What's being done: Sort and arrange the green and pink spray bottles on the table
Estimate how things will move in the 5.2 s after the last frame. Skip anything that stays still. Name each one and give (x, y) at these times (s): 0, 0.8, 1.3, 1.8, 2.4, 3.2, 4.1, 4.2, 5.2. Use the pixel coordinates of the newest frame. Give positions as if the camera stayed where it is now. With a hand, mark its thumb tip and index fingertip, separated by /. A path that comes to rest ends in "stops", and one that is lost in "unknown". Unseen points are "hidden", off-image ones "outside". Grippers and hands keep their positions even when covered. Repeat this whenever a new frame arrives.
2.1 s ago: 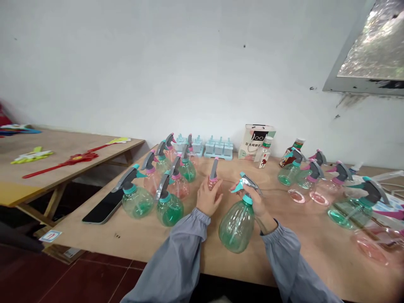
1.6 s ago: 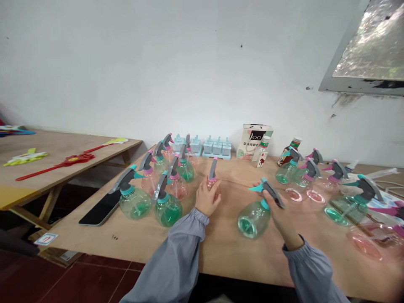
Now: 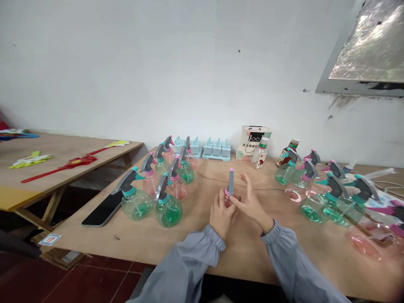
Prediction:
pink spray bottle: (229, 199) (235, 208) (234, 215) (231, 218) (229, 215) hidden (344, 234) stops
green spray bottle: (168, 208) (186, 207) (210, 185) (211, 186) (211, 186) (210, 187) (212, 188) (215, 190) (223, 206)
left hand: (231, 212)/(238, 197) (192, 210)/(179, 193) (215, 190)/(204, 179) (215, 192)/(204, 179) (215, 192)/(204, 180) (215, 192)/(204, 180) (217, 195)/(207, 181) (216, 195)/(209, 181) (183, 180)/(169, 174)
right hand: (232, 196)/(242, 176) (240, 185)/(234, 179) (238, 188)/(237, 187) stops

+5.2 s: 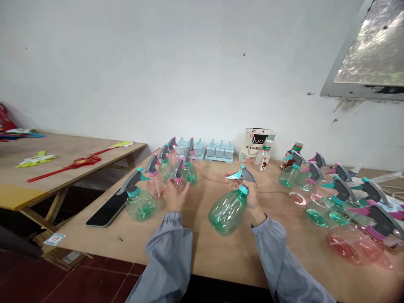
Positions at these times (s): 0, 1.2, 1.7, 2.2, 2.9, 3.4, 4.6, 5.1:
green spray bottle: (229, 209) (225, 210) (238, 205) (257, 203) (272, 172) stops
pink spray bottle: (179, 184) (200, 188) (200, 189) (200, 189) (202, 189) (222, 194) (235, 214) (231, 220)
green spray bottle: (189, 171) (189, 171) (189, 171) (189, 171) (189, 171) (189, 171) (204, 188) (204, 189)
left hand: (187, 181)/(173, 175) (206, 191)/(199, 186) (206, 190)/(199, 186) (207, 190)/(199, 187) (208, 193)/(200, 187) (226, 207)/(220, 190) (209, 192)/(201, 184) (209, 192)/(200, 184)
right hand: (240, 178)/(236, 179) (232, 181)/(232, 183) (234, 186)/(236, 178) (247, 201)/(266, 189) (265, 174)/(282, 173) (215, 191)/(223, 175) (242, 186)/(236, 181) (237, 192)/(233, 192)

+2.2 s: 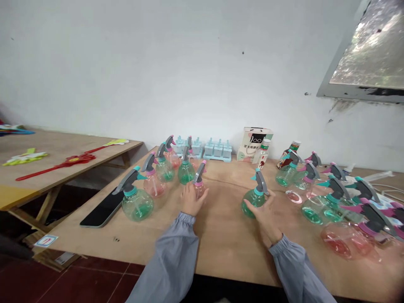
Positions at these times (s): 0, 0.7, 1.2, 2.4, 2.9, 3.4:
green spray bottle: (254, 200) (269, 171) stops
pink spray bottle: (198, 187) (200, 187) (220, 193) (233, 211) (229, 218) (227, 215)
green spray bottle: (186, 171) (186, 171) (186, 171) (202, 187) stops
left hand: (204, 188)/(197, 185) (205, 191)/(198, 185) (224, 205)/(218, 188) (207, 190)/(198, 182) stops
right hand: (245, 199)/(263, 187) (262, 172)/(278, 171) (213, 189)/(221, 173) (240, 184)/(234, 179) (235, 191)/(231, 190) (235, 189)/(232, 188)

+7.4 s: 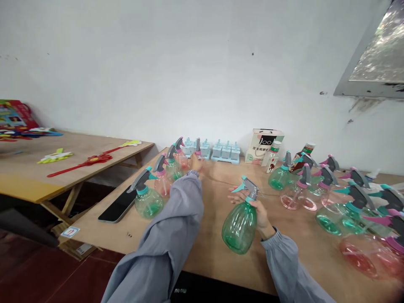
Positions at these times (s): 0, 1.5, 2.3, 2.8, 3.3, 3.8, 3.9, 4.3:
green spray bottle: (241, 223) (237, 224) (283, 227) (314, 221) (317, 219) stops
pink spray bottle: (198, 157) (208, 188) (209, 188) (210, 188) (218, 195) (232, 208) (235, 205) (235, 217)
green spray bottle: (148, 200) (148, 200) (148, 200) (148, 200) (148, 200) (148, 200) (148, 200) (172, 203)
left hand: (204, 158)/(199, 151) (212, 190)/(207, 181) (212, 191)/(207, 182) (213, 192)/(207, 182) (221, 200)/(215, 188) (179, 204)/(151, 196) (151, 194)/(116, 189) (178, 208)/(165, 195)
right hand: (246, 198)/(233, 188) (249, 193)/(239, 195) (289, 206)/(286, 202) (316, 200)/(321, 199) (255, 209)/(257, 195) (228, 191)/(228, 180) (230, 189)/(232, 177) (240, 187)/(237, 185)

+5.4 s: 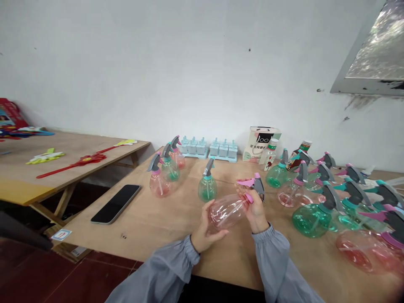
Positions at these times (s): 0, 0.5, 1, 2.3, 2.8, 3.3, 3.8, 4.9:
pink spray bottle: (230, 210) (231, 211) hidden (288, 246) (346, 253) (342, 248) stops
green spray bottle: (207, 186) (207, 186) (208, 186) (209, 186) (210, 186) (217, 195) (228, 204) (230, 214)
pink spray bottle: (160, 182) (160, 182) (160, 182) (160, 182) (160, 182) (160, 182) (160, 182) (200, 186)
left hand: (225, 230)/(214, 200) (196, 204)/(199, 190) (200, 179)/(199, 175) (212, 188)/(203, 178) (213, 189)/(205, 179) (220, 198)/(212, 183) (197, 188)/(184, 178) (209, 190)/(199, 183)

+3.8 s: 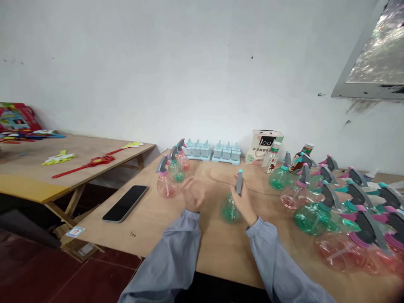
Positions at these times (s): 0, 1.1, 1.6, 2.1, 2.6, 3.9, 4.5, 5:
green spray bottle: (232, 205) (235, 214) (233, 214) (234, 213) (243, 205) (258, 172) stops
pink spray bottle: (166, 183) (206, 187) (206, 187) (206, 188) (206, 188) (216, 192) (239, 205) (240, 206)
green spray bottle: (175, 169) (175, 169) (175, 169) (175, 169) (175, 169) (175, 169) (176, 169) (210, 184)
left hand: (203, 189)/(190, 179) (214, 192)/(203, 184) (212, 192)/(203, 183) (213, 191)/(197, 178) (154, 167)/(150, 159) (216, 189)/(217, 182) (180, 166)/(162, 160) (215, 190)/(204, 178)
right hand: (230, 185)/(233, 176) (245, 188)/(242, 187) (241, 189)/(240, 187) (245, 188)/(241, 188) (247, 184)/(245, 177) (224, 191)/(235, 174) (241, 187)/(240, 179) (250, 187)/(249, 185)

